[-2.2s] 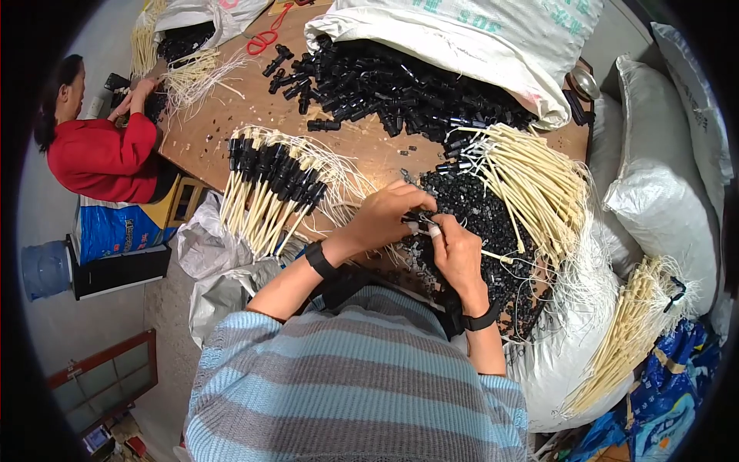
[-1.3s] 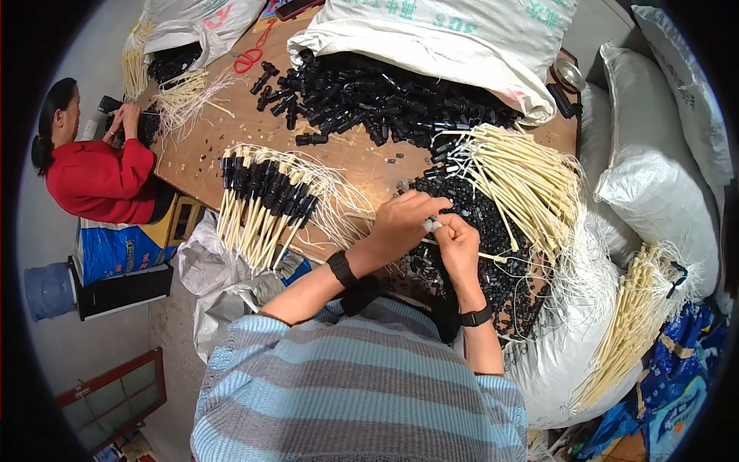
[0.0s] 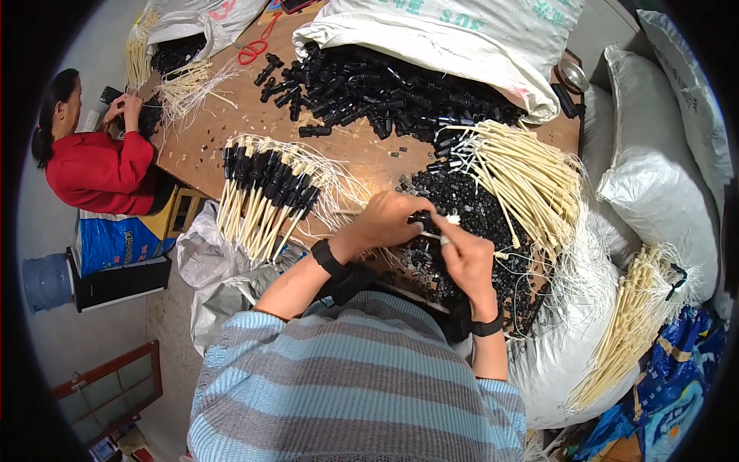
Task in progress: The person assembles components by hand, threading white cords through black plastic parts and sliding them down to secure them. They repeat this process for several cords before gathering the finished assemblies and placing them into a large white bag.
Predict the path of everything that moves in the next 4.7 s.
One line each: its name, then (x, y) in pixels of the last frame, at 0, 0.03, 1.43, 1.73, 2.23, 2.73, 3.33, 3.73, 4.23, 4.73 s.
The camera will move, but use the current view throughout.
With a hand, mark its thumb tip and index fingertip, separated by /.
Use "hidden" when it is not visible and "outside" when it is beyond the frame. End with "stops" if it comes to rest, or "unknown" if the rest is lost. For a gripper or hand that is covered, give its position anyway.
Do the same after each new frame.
black plastic tube fitting: hidden hidden (389, 156) (400, 174) (395, 181) (390, 189) (414, 212) (404, 211) (411, 224) (412, 228)
cream plastic stick with white cord: hidden hidden (485, 184) (441, 195) (448, 235) (394, 187) (428, 203) (413, 207) (402, 222) hidden
left hand: (415, 225)/(430, 212) (411, 223)/(426, 211) (379, 154)/(391, 145) (396, 182)/(406, 168) (423, 220)/(442, 221) (394, 203)/(404, 190) (417, 226)/(424, 215) (390, 215)/(409, 202) (401, 231)/(420, 219) (406, 221)/(416, 220)
right hand: (447, 234)/(441, 216) (442, 235)/(435, 217) (501, 205)/(506, 204) (467, 225)/(468, 212) (465, 232)/(466, 209) (500, 224)/(500, 239) (429, 232)/(427, 218) (438, 227)/(435, 217) (425, 231)/(422, 221) (418, 235)/(416, 228)

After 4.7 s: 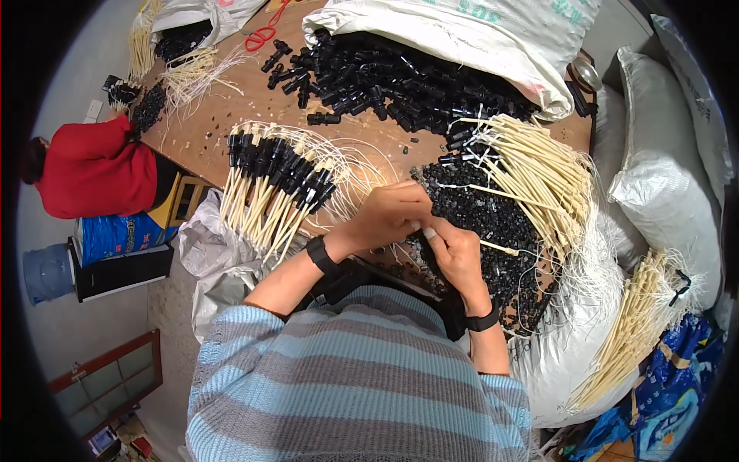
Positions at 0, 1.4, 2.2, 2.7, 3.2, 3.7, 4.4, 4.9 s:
black plastic tube fitting: (423, 222) (443, 215) (448, 221) (301, 186) hidden hidden hidden hidden
cream plastic stick with white cord: hidden (434, 211) (404, 223) (296, 223) hidden hidden hidden hidden
black plastic tube fitting: hidden hidden hidden hidden (402, 113) (423, 165) (400, 164) (406, 175)
cream plastic stick with white cord: (494, 246) (494, 246) (494, 246) (494, 246) (455, 234) (470, 197) (453, 202) (452, 208)
left hand: (417, 214)/(427, 214) (438, 215)/(446, 209) (420, 226)/(448, 208) (297, 178)/(292, 156) (404, 128)/(407, 113) (413, 170)/(423, 154) (406, 173)/(402, 158) (407, 184)/(419, 167)
right hand: (428, 229)/(426, 222) (449, 217)/(449, 216) (449, 223)/(454, 215) (433, 215)/(440, 190) (485, 248)/(491, 240) (492, 233)/(492, 223) (476, 238)/(476, 227) (476, 238)/(475, 227)

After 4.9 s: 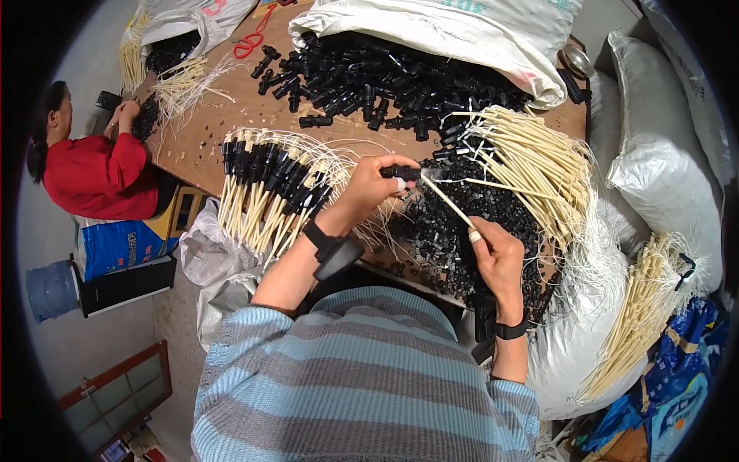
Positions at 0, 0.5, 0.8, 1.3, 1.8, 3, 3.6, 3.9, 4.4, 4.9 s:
black plastic tube fitting: (401, 172) (408, 184) (413, 192) (420, 204) (428, 217) (417, 229) (422, 225) (420, 223) (419, 218) (424, 230)
cream plastic stick with white cord: (448, 202) (457, 238) (452, 232) (422, 203) (397, 213) hidden hidden hidden hidden hidden
left hand: (402, 181)/(414, 163) (432, 240)/(448, 227) (437, 231)/(445, 217) (414, 217)/(425, 202) (411, 220)/(433, 208) (397, 245)/(423, 221) (412, 240)/(424, 221) (418, 226)/(426, 214) (422, 221)/(425, 215) (416, 223)/(423, 223)
right hand: (475, 232)/(473, 220) (472, 222)/(477, 208) (456, 227)/(466, 231) (436, 234)/(437, 223) (444, 226)/(443, 218) (430, 227)/(429, 226) (433, 242)/(430, 228) (443, 238)/(439, 220) (441, 235)/(437, 217) (437, 233)/(432, 220)

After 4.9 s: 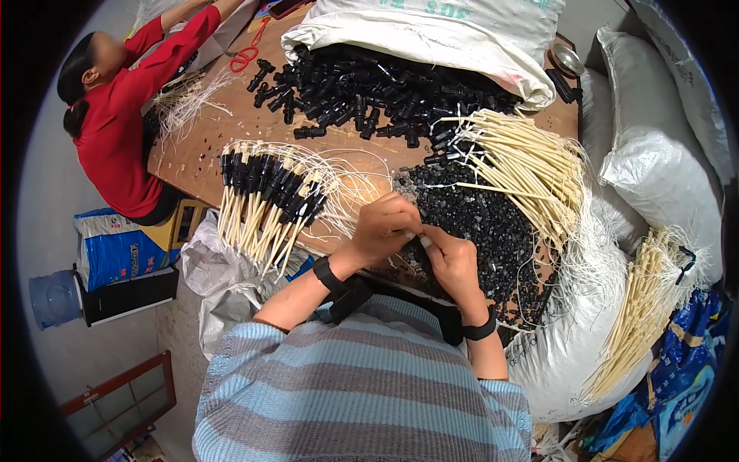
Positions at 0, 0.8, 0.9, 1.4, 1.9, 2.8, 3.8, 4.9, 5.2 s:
black plastic tube fitting: (417, 236) (432, 225) (434, 225) (431, 222) (431, 222) (431, 223) hidden hidden hidden
cream plastic stick with white cord: hidden (394, 223) (396, 222) (393, 220) (374, 204) (392, 218) hidden hidden hidden
cream plastic stick with white cord: (492, 188) (492, 188) (492, 188) (492, 188) (492, 188) (492, 188) (492, 188) (440, 230) (452, 233)
left hand: (408, 229)/(414, 228) (393, 182)/(398, 169) (391, 180)/(397, 171) (391, 183)/(401, 172) (438, 223)/(455, 218) (420, 231)/(436, 212) (330, 176)/(328, 148) (410, 206)/(428, 205) (428, 225)/(442, 216)
right hand: (429, 237)/(425, 225) (442, 224)/(441, 224) (443, 223)/(442, 224) (442, 219)/(440, 220) (443, 219)/(437, 214) (454, 226)/(448, 213) (421, 217)/(426, 199) (445, 235)/(447, 209) (465, 222)/(466, 218)

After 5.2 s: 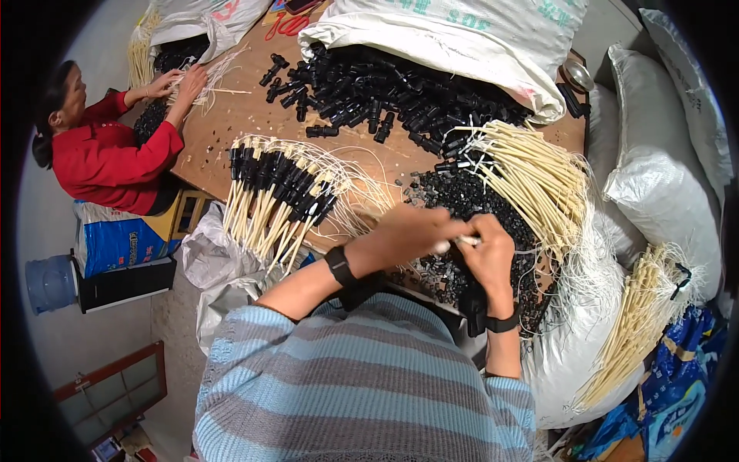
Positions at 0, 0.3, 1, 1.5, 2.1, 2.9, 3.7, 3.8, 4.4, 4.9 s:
black plastic tube fitting: (427, 211) (426, 203) (424, 224) (423, 230) (430, 236) (427, 228) (429, 232) (429, 232) (424, 228) (419, 230)
cream plastic stick with white cord: (460, 239) (433, 198) (386, 217) (355, 216) (396, 234) (373, 209) (366, 214) (365, 214) (360, 218) (339, 223)
left hand: (436, 230)/(450, 222) (419, 214)/(424, 200) (407, 223)/(428, 211) (415, 223)/(426, 218) (391, 180)/(407, 171) (424, 220)/(433, 218) (421, 221)/(428, 218) (420, 218)/(427, 215) (417, 231)/(430, 218) (409, 235)/(418, 221)
right hand: (472, 230)/(473, 225) (430, 245)/(435, 235) (440, 230)/(439, 223) (436, 232)/(435, 224) (443, 234)/(441, 230) (435, 231)/(436, 229) (437, 233)/(438, 226) (437, 234)/(439, 227) (453, 246)/(443, 225) (433, 239)/(431, 224)

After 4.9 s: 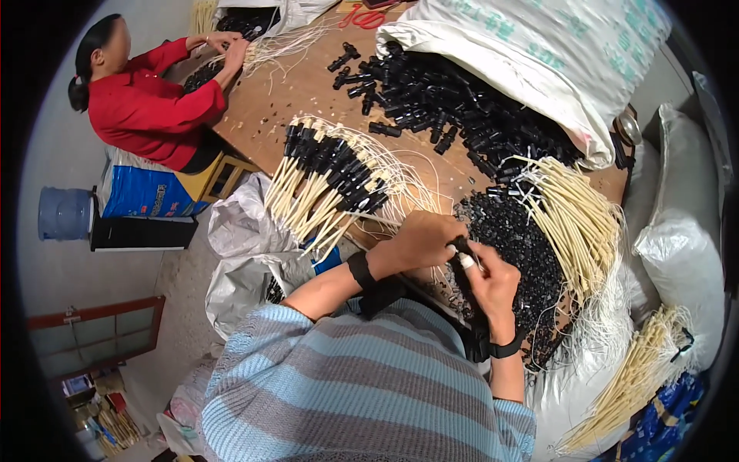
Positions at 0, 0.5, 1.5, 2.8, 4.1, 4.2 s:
black plastic tube fitting: (461, 246) (360, 167) hidden hidden hidden hidden
cream plastic stick with white cord: (387, 222) (338, 226) hidden hidden hidden hidden
black plastic tube fitting: hidden hidden (477, 179) (482, 249) (465, 249) (463, 244)
cream plastic stick with white cord: hidden hidden (541, 234) (495, 249) (410, 221) (410, 221)
left hand: (450, 249)/(462, 237) (352, 172)/(357, 158) (469, 177)/(484, 168) (472, 246)/(483, 235) (453, 252)/(474, 240) (458, 249)/(478, 237)
right hand: (472, 257)/(473, 243) (470, 207)/(475, 189) (557, 261)/(560, 258) (504, 251)/(507, 250) (474, 256)/(475, 246) (476, 252)/(478, 245)

